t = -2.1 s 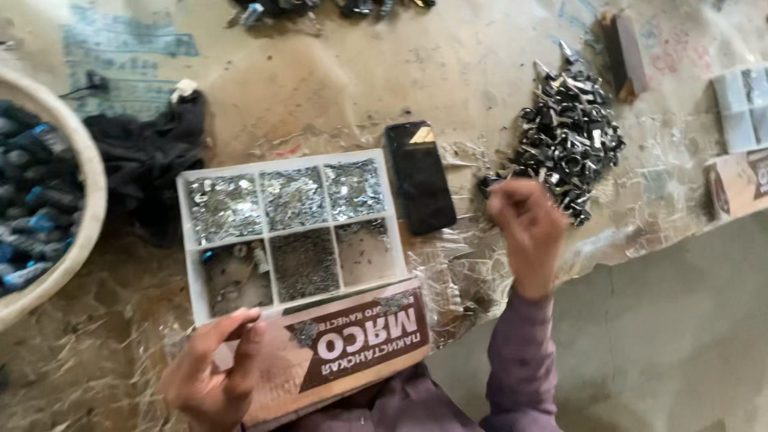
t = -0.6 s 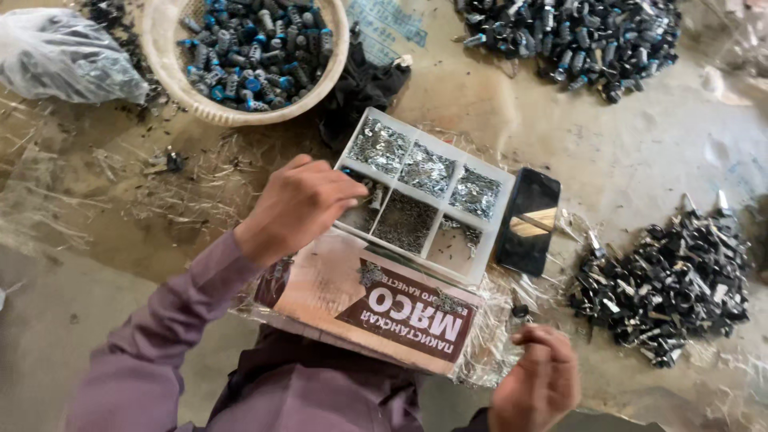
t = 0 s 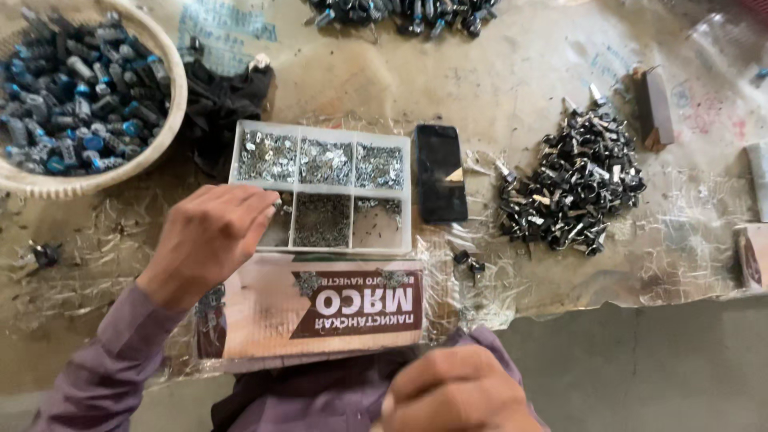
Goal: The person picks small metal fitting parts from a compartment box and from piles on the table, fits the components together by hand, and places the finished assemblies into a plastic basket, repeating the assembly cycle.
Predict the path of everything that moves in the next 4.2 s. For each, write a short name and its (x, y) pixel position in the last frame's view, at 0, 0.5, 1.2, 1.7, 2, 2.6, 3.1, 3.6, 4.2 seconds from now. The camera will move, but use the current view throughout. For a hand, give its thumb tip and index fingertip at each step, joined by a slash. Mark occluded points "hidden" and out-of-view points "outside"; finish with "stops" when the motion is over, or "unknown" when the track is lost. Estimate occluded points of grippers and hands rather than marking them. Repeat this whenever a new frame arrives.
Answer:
small dark metal fitting: (278, 205) (329, 250) (344, 239) hidden hidden hidden hidden hidden hidden
left hand: (268, 217)/(271, 197) (314, 253)/(320, 233) (333, 258)/(335, 221) (267, 214)/(259, 180) (250, 229)/(241, 177) (159, 137)/(104, 32) (151, 149)/(111, 57) (139, 153)/(114, 63) (148, 143)/(114, 56)
right hand: outside (339, 258)/(340, 237) (340, 255)/(358, 242) (337, 220)/(345, 198) (324, 218)/(330, 195) (324, 212)/(334, 196) (328, 217)/(335, 202) (329, 219)/(334, 205) (328, 218)/(332, 199)

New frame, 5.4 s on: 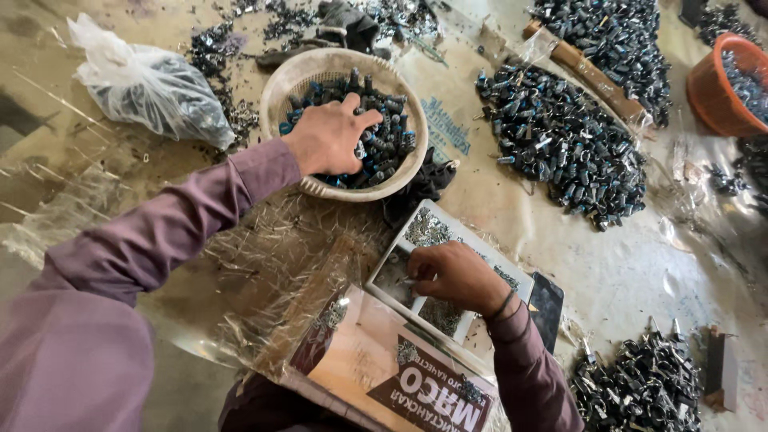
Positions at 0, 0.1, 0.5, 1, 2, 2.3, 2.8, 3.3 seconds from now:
handful of blue-tipped lock cylinders: hidden hidden hidden hidden (353, 86) (413, 183) (425, 268) (410, 284)
left hand: (349, 166)/(376, 117) (349, 166)/(376, 117) (350, 167)/(375, 118) (351, 159)/(368, 112) (362, 106)/(372, 86) (409, 204)/(429, 187) (424, 292)/(439, 273) (407, 301)/(436, 274)
right hand: (416, 290)/(418, 275) (415, 285)/(417, 272) (437, 256)/(439, 249) (473, 237)/(485, 207) (437, 345)/(439, 330) (434, 337)/(438, 329) (442, 292)/(460, 259) (405, 298)/(429, 255)

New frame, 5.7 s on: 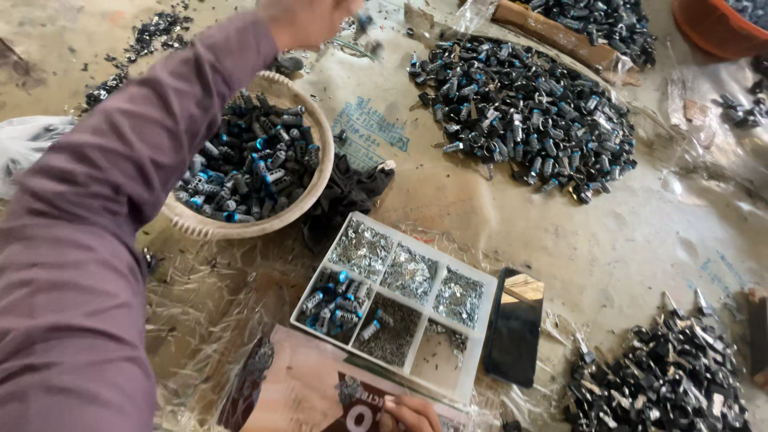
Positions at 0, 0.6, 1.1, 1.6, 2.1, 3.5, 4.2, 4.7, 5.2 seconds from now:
black-headed key: (150, 259) (150, 259) (150, 259) (150, 259) (150, 259) (150, 259) (150, 259) (150, 259) (247, 228)
dark grey cloth: (286, 64) (286, 64) (268, 41) outside (218, 89) (218, 89) (218, 89) (218, 89) hidden
lock cylinder with key: (366, 34) (472, 120) (477, 177) stops
left hand: (361, 14)/(359, 18) (470, 117)/(475, 111) (271, 66)/(272, 15) outside (247, 66)/(252, 58) outside (213, 242)/(229, 222) (169, 222)/(169, 213) (247, 235)/(252, 213)
right hand: (381, 402)/(388, 402) (396, 393)/(400, 388) (394, 384)/(400, 382) (403, 373)/(408, 371) (416, 372)/(419, 367) (390, 391)/(392, 382) (387, 392)/(386, 383) (389, 398)/(394, 389) (400, 403)/(402, 396)

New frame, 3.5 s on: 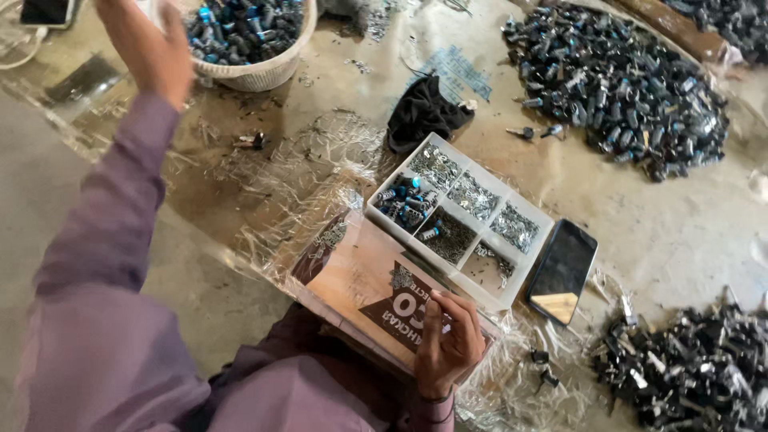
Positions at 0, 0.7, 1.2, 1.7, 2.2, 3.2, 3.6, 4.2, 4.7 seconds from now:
black-headed key: (254, 142) (254, 142) (254, 142) (338, 128) (433, 132) hidden hidden hidden hidden
blue-tipped lock cylinder: hidden hidden hidden hidden hidden hidden (412, 231) (442, 261) (457, 287)
left hand: outside (304, 152)/(321, 137) (283, 115)/(285, 107) (334, 150)/(342, 132) (380, 151)/(405, 141) (401, 164)/(410, 136) (403, 239)/(419, 224) (419, 274)/(436, 265) (435, 299)/(471, 267)
right hand: (436, 300)/(439, 291) (433, 299)/(434, 291) (433, 307)/(439, 299) (442, 313)/(446, 307) (433, 323)/(439, 316) (578, 386)/(591, 384) (552, 374)/(549, 360) (448, 297)/(459, 284) (449, 302)/(457, 301)

